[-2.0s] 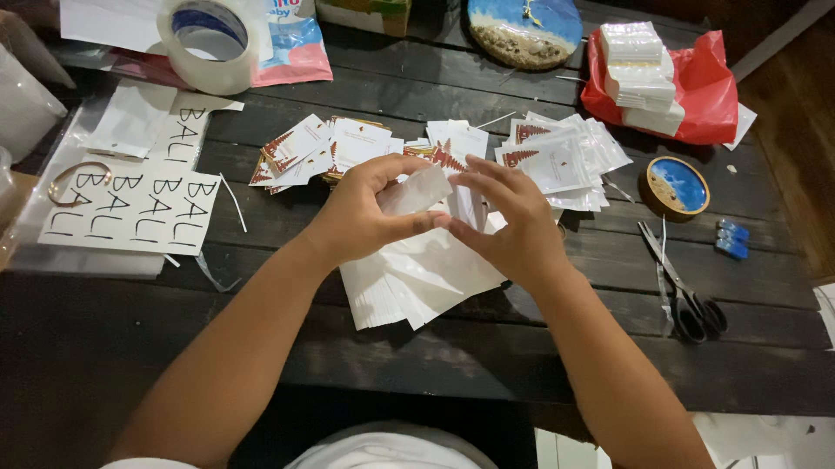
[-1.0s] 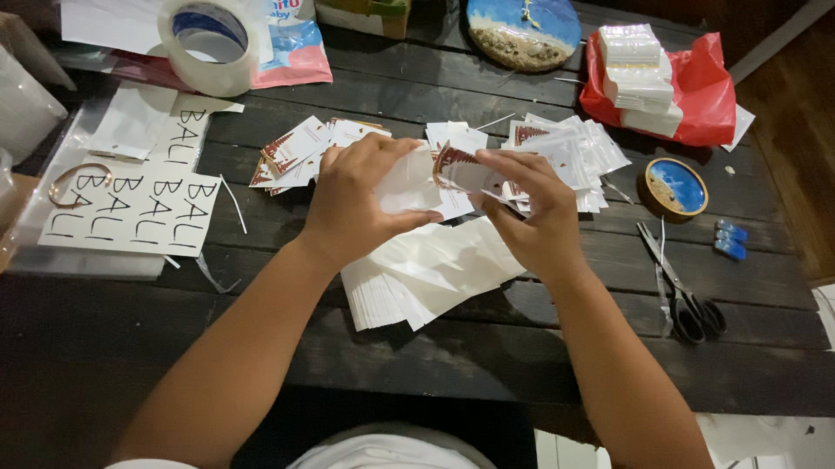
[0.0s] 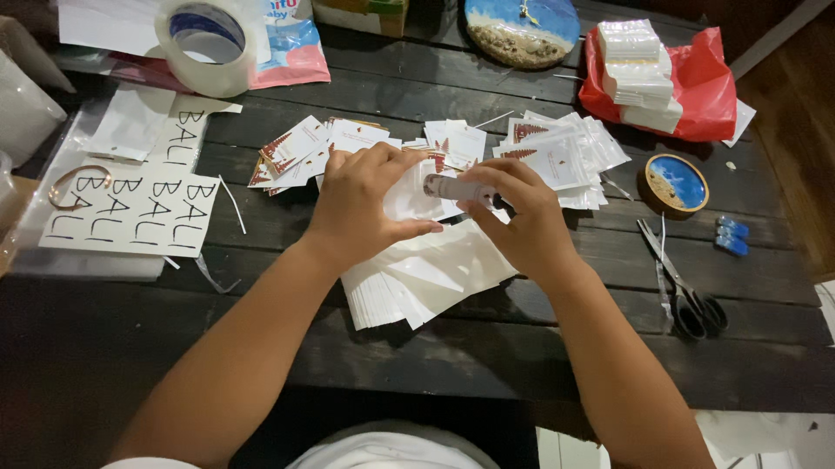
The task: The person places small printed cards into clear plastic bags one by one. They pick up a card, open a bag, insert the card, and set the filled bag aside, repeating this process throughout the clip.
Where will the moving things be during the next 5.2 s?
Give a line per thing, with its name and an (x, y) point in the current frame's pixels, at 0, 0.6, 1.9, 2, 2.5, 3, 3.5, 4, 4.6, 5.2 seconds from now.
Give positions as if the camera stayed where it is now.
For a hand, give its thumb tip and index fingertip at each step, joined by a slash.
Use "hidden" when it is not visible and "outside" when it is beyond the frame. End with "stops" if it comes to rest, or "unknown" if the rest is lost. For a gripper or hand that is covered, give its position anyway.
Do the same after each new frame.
white card with red temple print: (458, 188) (456, 199) (457, 186) (459, 189) (457, 200) (453, 204) (431, 176) (430, 175) (425, 178) (416, 192)
left hand: (439, 229)/(430, 155) (437, 237)/(431, 164) (436, 221)/(424, 148) (440, 232)/(432, 152) (440, 237)/(429, 162) (440, 239)/(438, 172) (436, 217)/(415, 146) (435, 215)/(409, 141) (432, 215)/(412, 143) (443, 228)/(426, 149)
right hand: (467, 201)/(459, 170) (457, 224)/(458, 168) (495, 177)/(491, 152) (482, 194)/(475, 166) (480, 198)/(470, 182) (474, 202)/(468, 186) (476, 184)/(473, 163) (472, 189)/(468, 162) (470, 191)/(465, 163) (458, 201)/(446, 182)

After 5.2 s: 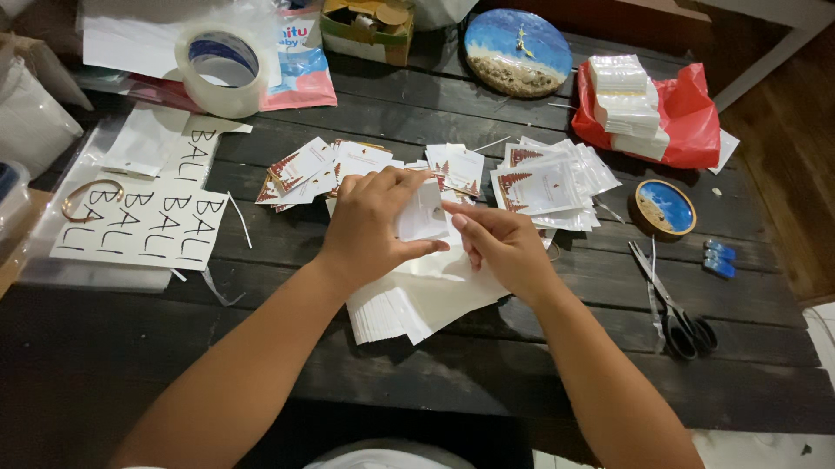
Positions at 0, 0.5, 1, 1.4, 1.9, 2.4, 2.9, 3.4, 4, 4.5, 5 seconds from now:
clear plastic bag: (417, 215) (425, 223) (429, 230) (429, 231) (429, 232) (431, 230) (570, 170) (542, 187) stops
white card with red temple print: (420, 212) (422, 221) (425, 230) (425, 231) (426, 232) (427, 231) (556, 177) (533, 189) stops
clear plastic bag: hidden hidden hidden hidden hidden hidden (442, 233) (413, 225) (441, 183) (417, 236) (413, 190)
left hand: (446, 246)/(431, 172) (452, 257)/(444, 180) (455, 263)/(449, 194) (456, 262)/(449, 197) (455, 260)/(448, 197) (454, 267)/(451, 193) (447, 261)/(435, 203) (431, 231)/(426, 222) (404, 185)/(414, 180) (416, 207)/(415, 212) (449, 237)/(424, 215)
right hand: (460, 221)/(449, 203) (455, 227)/(437, 213) (448, 239)/(430, 224) (444, 244)/(429, 228) (441, 243)/(430, 249) (442, 245)/(441, 258) (610, 163)/(605, 164) (534, 172)/(537, 163) (493, 190)/(460, 191) (472, 229)/(457, 221) (439, 229)/(447, 222)

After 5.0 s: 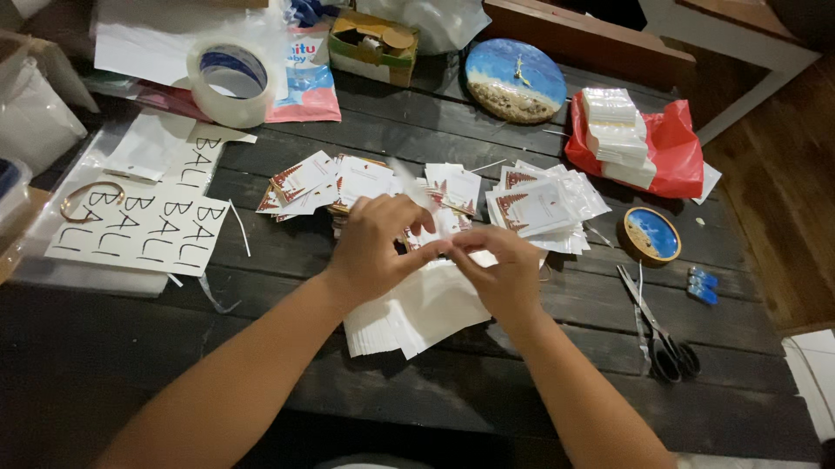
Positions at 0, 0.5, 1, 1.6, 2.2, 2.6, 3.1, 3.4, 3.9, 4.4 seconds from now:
clear plastic bag: (417, 206) (418, 214) (427, 228) (432, 230) (438, 236) (433, 253) (434, 256) (433, 245) (375, 173) (393, 176)
left hand: (451, 253)/(428, 230) (442, 242)/(420, 251) (432, 248)/(419, 259) (433, 263)/(420, 272) (439, 273)/(446, 189) (434, 272)/(449, 218) (436, 285)/(451, 217) (443, 273)/(448, 210) (400, 182)/(375, 147) (401, 187)/(392, 160)
right hand: (441, 244)/(449, 238) (443, 248)/(444, 243) (436, 250)/(444, 247) (457, 243)/(466, 237) (467, 237)/(453, 220) (439, 261)/(430, 245) (445, 260)/(439, 231) (450, 246)/(446, 236) (421, 286)/(425, 272) (456, 242)/(474, 231)

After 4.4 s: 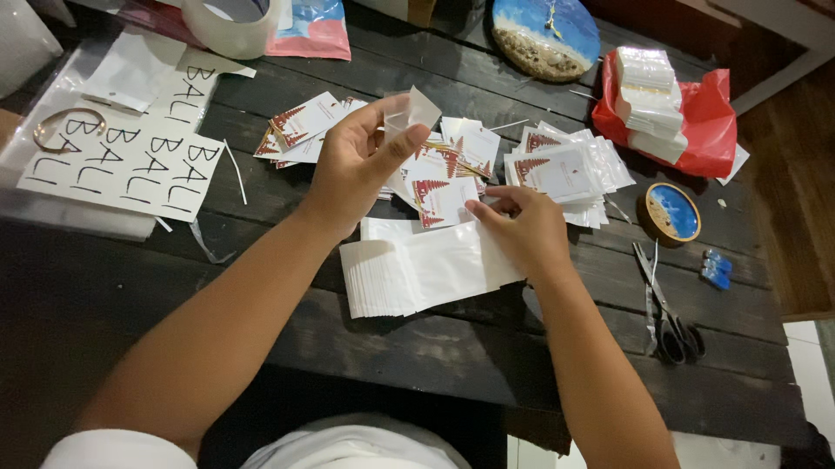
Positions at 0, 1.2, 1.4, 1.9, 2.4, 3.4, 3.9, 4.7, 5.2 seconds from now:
clear plastic bag: (410, 120) (448, 178) (435, 193) (437, 195) (422, 165) (428, 190) (425, 183) (428, 192) (434, 211)
white card with red temple print: (446, 202) (490, 179) (473, 181) (477, 180) (496, 161) (471, 191) (470, 172) (474, 192) (477, 215)
left hand: (420, 132)/(409, 102) (447, 196)/(443, 168) (458, 211)/(444, 174) (457, 218)/(448, 184) (448, 199)/(435, 141) (459, 228)/(461, 153) (464, 221)/(455, 144) (455, 227)/(459, 147) (451, 247)/(467, 178)
right hand: (470, 203)/(490, 192) (492, 191)/(514, 139) (454, 220)/(470, 181) (458, 216)/(475, 181) (488, 189)/(517, 138) (481, 199)/(479, 174) (467, 216)/(527, 142) (497, 191)/(493, 174) (471, 203)/(472, 190)

